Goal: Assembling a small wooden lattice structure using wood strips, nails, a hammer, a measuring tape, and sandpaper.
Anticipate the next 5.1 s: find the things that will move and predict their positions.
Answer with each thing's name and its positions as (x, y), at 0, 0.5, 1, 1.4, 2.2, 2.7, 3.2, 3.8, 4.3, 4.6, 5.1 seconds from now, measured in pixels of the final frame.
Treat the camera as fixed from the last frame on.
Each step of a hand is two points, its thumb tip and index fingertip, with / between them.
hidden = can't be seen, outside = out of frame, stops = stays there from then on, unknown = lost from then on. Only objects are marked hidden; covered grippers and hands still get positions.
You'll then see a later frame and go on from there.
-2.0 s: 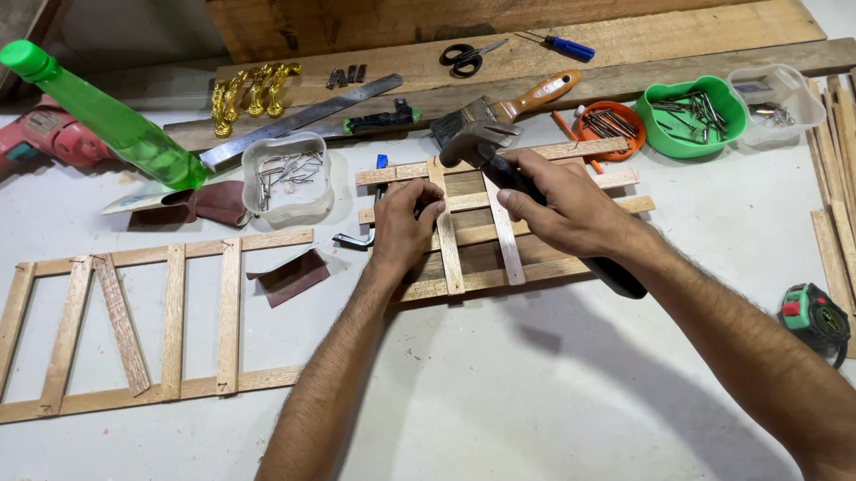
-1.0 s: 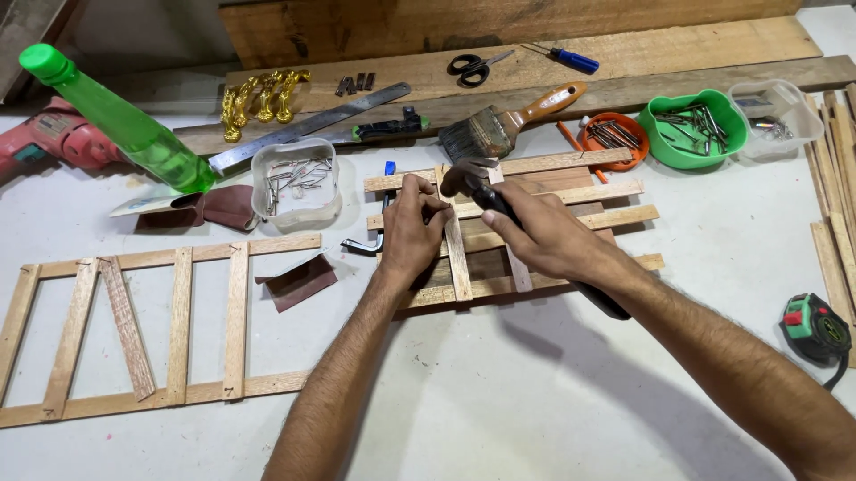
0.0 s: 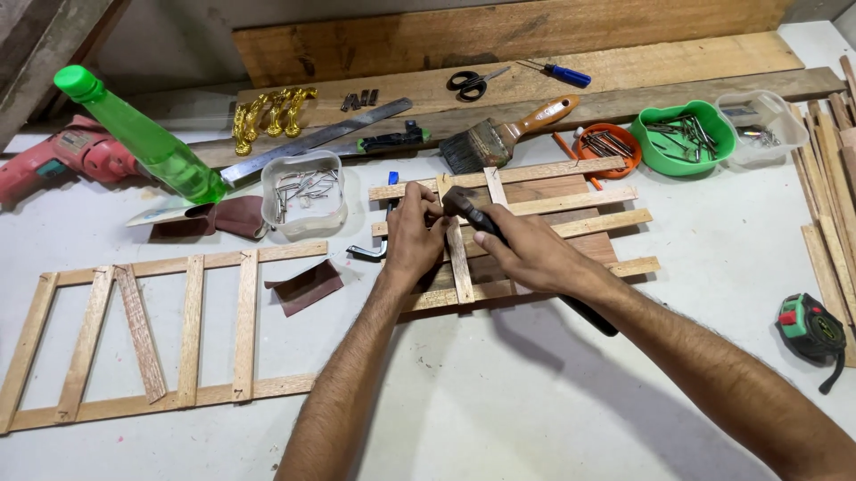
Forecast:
claw hammer with black handle: (524, 257) (524, 258) (600, 252) (685, 304) (710, 339) (697, 293) stops
long light wooden strip: (511, 238) (511, 238) (511, 238) (511, 238) (511, 238) (469, 251) (485, 254) (489, 253) (484, 254) (482, 254) (500, 256)
left hand: (448, 216)/(432, 200) (447, 217)/(433, 200) (463, 193)/(441, 185) (674, 252)/(671, 206) (621, 244)/(610, 224) (387, 264)/(378, 246) (392, 283)/(384, 265) (392, 280)/(384, 263) (391, 279)/(382, 260) (392, 280)/(382, 261) (492, 261)/(485, 235)
right hand: (479, 240)/(486, 227) (483, 237)/(486, 235) (558, 223)/(564, 219) (683, 267)/(685, 263) (669, 241)/(680, 240) (507, 247)/(502, 225) (528, 255)/(520, 240) (528, 258)/(521, 244) (528, 256)/(521, 242) (529, 257)/(522, 243) (606, 267)/(597, 242)

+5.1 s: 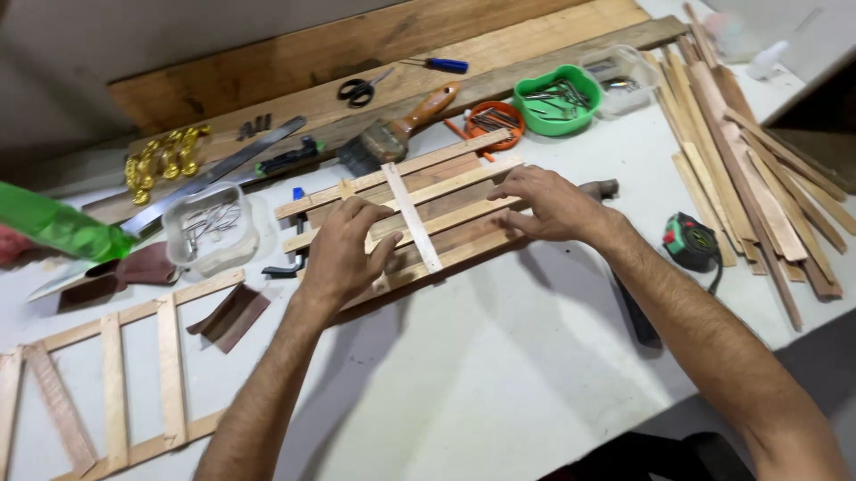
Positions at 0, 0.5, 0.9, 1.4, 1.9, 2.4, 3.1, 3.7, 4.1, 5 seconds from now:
green and black tape measure: (690, 242) (690, 242) (672, 217) (510, 199) (364, 216) (462, 178) (467, 185) (489, 189) (657, 196) (670, 234)
left hand: (398, 238)/(386, 216) (634, 241)/(630, 220) (640, 226)/(634, 205) (481, 184)/(485, 171) (344, 225)/(334, 213) (359, 226)/(346, 219) (365, 229)/(354, 226) (458, 202)/(444, 189) (586, 201)/(581, 182) (439, 229)/(447, 195)
right hand: (505, 218)/(493, 198) (659, 239)/(664, 195) (641, 241)/(677, 188) (491, 214)/(490, 146) (353, 237)/(334, 187) (452, 191)/(446, 184) (458, 198)/(451, 188) (475, 209)/(467, 169) (618, 211)/(637, 182) (471, 222)/(474, 194)

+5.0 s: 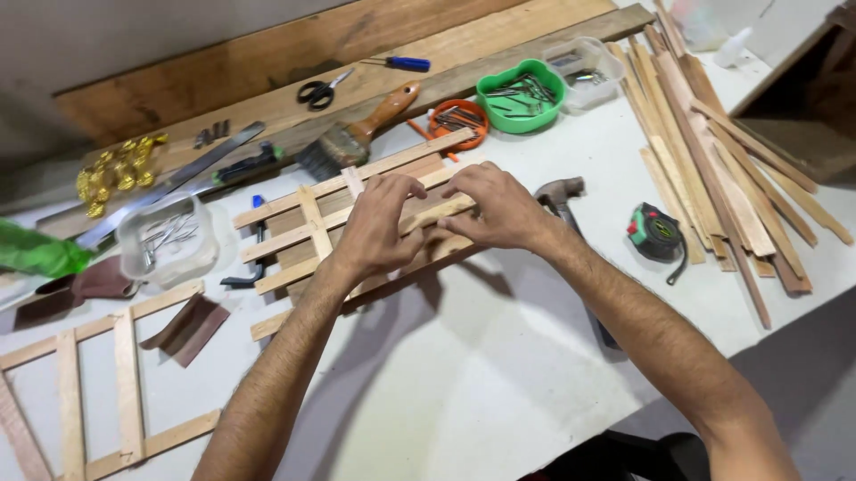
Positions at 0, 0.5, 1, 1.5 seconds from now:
left hand: (412, 233)/(419, 197) (400, 285)/(377, 229) (343, 286)/(323, 259) (182, 361)/(155, 348)
right hand: (445, 225)/(448, 195) (403, 274)/(390, 226) (345, 256)/(341, 229) (208, 332)/(202, 307)

